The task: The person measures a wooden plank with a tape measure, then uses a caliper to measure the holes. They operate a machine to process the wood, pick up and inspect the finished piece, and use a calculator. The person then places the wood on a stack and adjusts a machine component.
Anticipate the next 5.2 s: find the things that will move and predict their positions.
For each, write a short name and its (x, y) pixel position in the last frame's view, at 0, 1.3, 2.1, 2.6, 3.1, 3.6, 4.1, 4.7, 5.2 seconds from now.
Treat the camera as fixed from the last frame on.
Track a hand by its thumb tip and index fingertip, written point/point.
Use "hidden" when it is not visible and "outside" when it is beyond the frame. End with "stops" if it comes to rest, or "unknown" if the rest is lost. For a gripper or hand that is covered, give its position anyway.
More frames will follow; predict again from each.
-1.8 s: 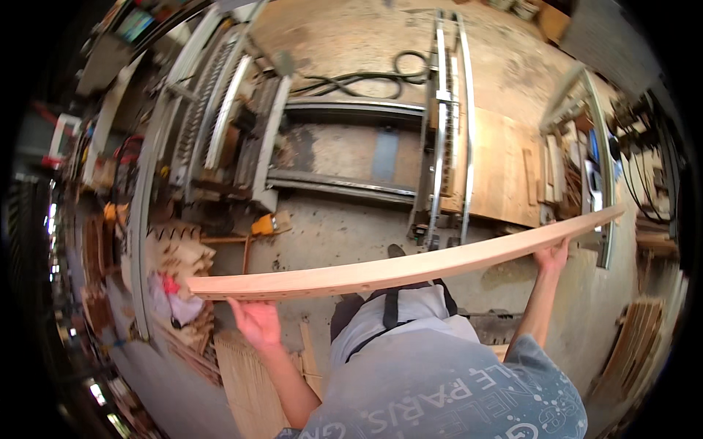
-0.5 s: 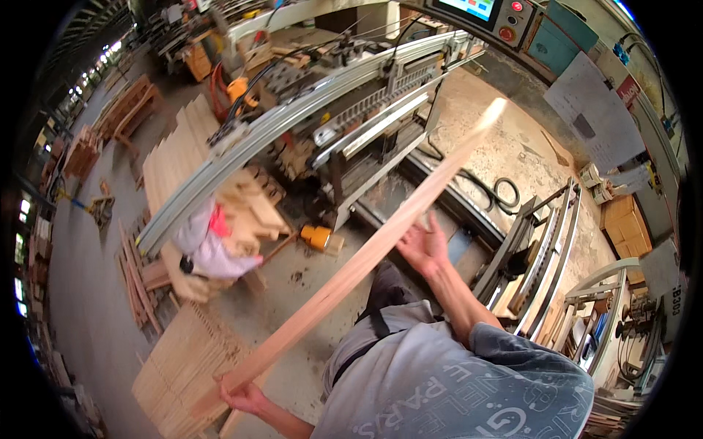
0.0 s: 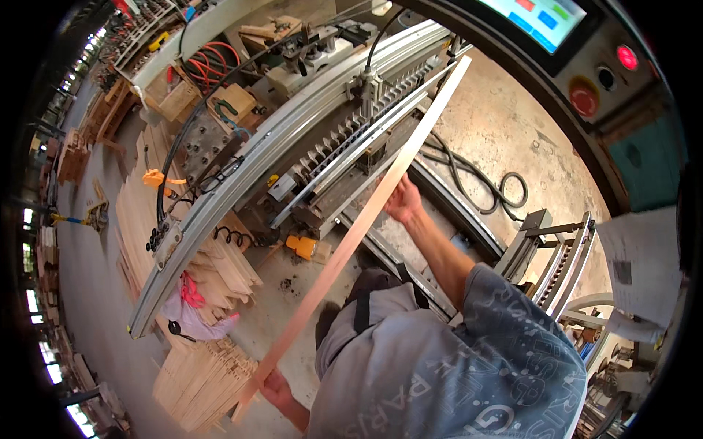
long wooden rail with drilled holes: (360, 227) (313, 169) (322, 153) (323, 152) (330, 147) (332, 145) (314, 163) stops
left hand: (253, 376)/(254, 366) (235, 252)/(237, 246) (223, 260)/(226, 256) (223, 257)/(228, 253) (230, 253)/(231, 249) (226, 253)/(230, 250) (322, 331)/(321, 332) (313, 338)/(313, 336) (347, 372)/(346, 373)
right hand: (405, 171)/(385, 174) (372, 130)/(372, 120) (365, 130)/(365, 118) (364, 131)/(364, 119) (379, 121)/(381, 109) (377, 116)/(376, 109) (443, 266)/(443, 269) (379, 189)/(376, 190) (409, 262)/(410, 266)

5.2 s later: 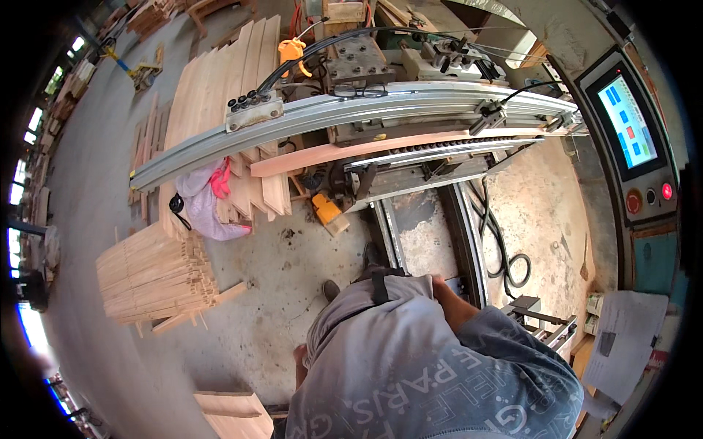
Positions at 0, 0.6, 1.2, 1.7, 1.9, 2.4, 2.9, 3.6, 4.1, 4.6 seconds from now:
long wooden rail with drilled holes: (401, 142) (401, 142) (401, 142) (401, 142) (401, 142) (397, 147) (416, 206) (338, 248) (272, 299) (256, 296)
left hand: (308, 342)/(305, 343) (285, 316)/(286, 315) (307, 347)/(304, 346) (302, 274)/(302, 272) (310, 244)/(312, 240) (315, 157)/(316, 161) (326, 239)/(333, 236) (292, 273)/(298, 255) (284, 310)/(293, 293) (220, 309)/(231, 297)
right hand: (418, 275)/(417, 280) (415, 271)/(412, 269) (424, 269)/(420, 268) (442, 151)/(447, 147) (426, 149)/(433, 142) (447, 154)/(444, 149) (516, 160)/(503, 163) (468, 193)/(465, 185) (403, 230)/(387, 226) (522, 244)/(509, 237)

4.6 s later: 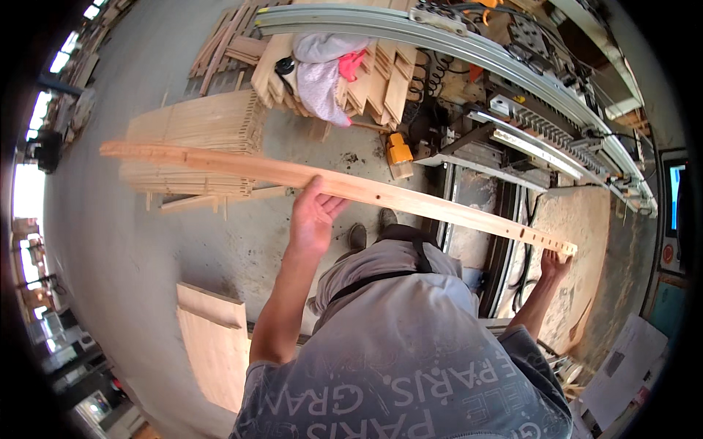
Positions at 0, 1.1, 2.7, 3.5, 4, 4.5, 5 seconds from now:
long wooden rail with drilled holes: (346, 187) (271, 181) (203, 148) (200, 138) stops
left hand: (316, 178)/(331, 172) (256, 169)/(265, 170) (260, 280)/(266, 280) (225, 260)/(231, 260) (249, 290)/(251, 291) (266, 281)/(267, 277) (261, 294)/(260, 292)
right hand: (573, 257)/(564, 246) (438, 229)/(443, 210) (230, 156)/(234, 153) (369, 267)/(368, 271) (325, 218)/(324, 220) (377, 269)/(378, 265) (379, 246)/(377, 247)

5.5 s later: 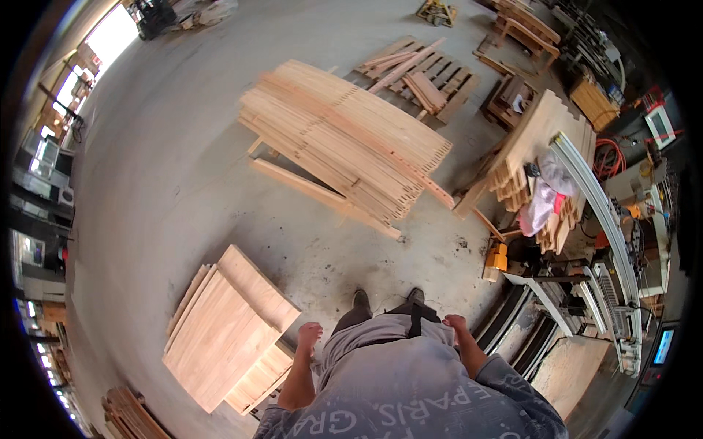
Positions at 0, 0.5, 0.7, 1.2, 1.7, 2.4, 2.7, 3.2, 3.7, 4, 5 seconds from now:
left hand: (318, 327)/(322, 326) (294, 317)/(297, 319) (276, 308)/(280, 309) (238, 280)/(239, 282) (167, 207)/(168, 209) (171, 140)/(172, 142) (179, 94)/(180, 96) (213, 49)/(214, 51) (259, 28)/(260, 30) (269, 30)/(269, 32) (344, 25)/(349, 28)
right hand: (446, 317)/(446, 319) (396, 255)/(394, 256) (364, 232)/(364, 234) (289, 177)/(291, 179) (264, 177)/(268, 181) (224, 101)/(223, 104) (226, 75)/(228, 77) (253, 74)/(252, 74) (297, 49)/(295, 53) (325, 30)/(326, 32) (379, 50)/(391, 58)

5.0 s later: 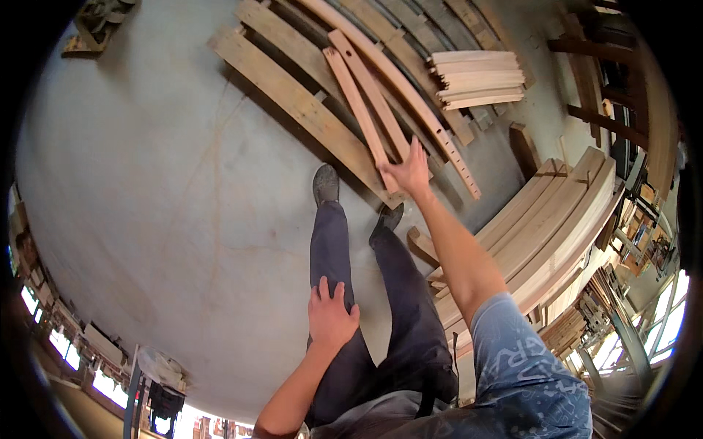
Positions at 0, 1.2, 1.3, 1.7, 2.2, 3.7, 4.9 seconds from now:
short mitred wooden piece: (359, 115) (452, 355) (456, 374) (444, 392) (443, 433) (513, 411) (571, 374)
short mitred wooden piece: (372, 94) (460, 346) (464, 370) (453, 390) (448, 432) (512, 416) (567, 359)
left hand: (354, 308)/(339, 283) (344, 317)/(335, 300) (330, 320)/(323, 309) (298, 339)/(296, 334) outside/(419, 420) (520, 417)/(523, 407) (577, 382)/(582, 371)
right hand: (380, 166)/(417, 136) (479, 398)/(452, 357) (473, 409)/(454, 373) (439, 413)/(434, 395) outside/(443, 431) (491, 434)/(491, 428) (570, 370)/(568, 364)

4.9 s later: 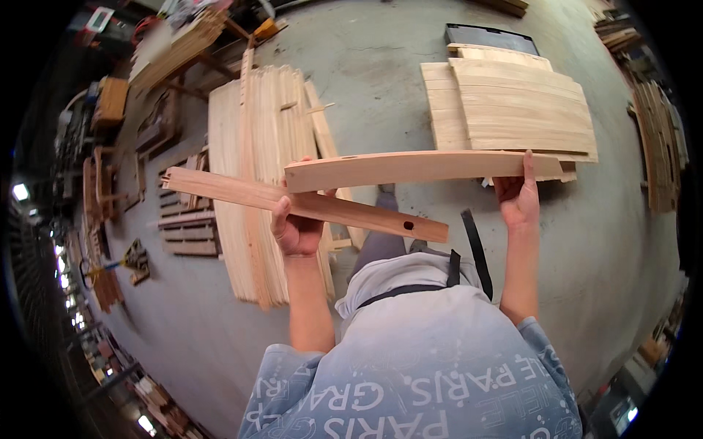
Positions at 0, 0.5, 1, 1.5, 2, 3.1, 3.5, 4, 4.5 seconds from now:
short mitred wooden piece: (305, 204) (283, 70) (277, 18) outside outside outside stops
short mitred wooden piece: (423, 166) (472, 59) (487, 1) outside outside outside outside outside outside
left hand: (286, 200)/(294, 163) (246, 51)/(270, 53) (245, 14)/(255, 14) outside outside outside outside stops
right hand: (530, 155)/(515, 154) (541, 62)/(520, 58) outside outside outside outside outside unknown

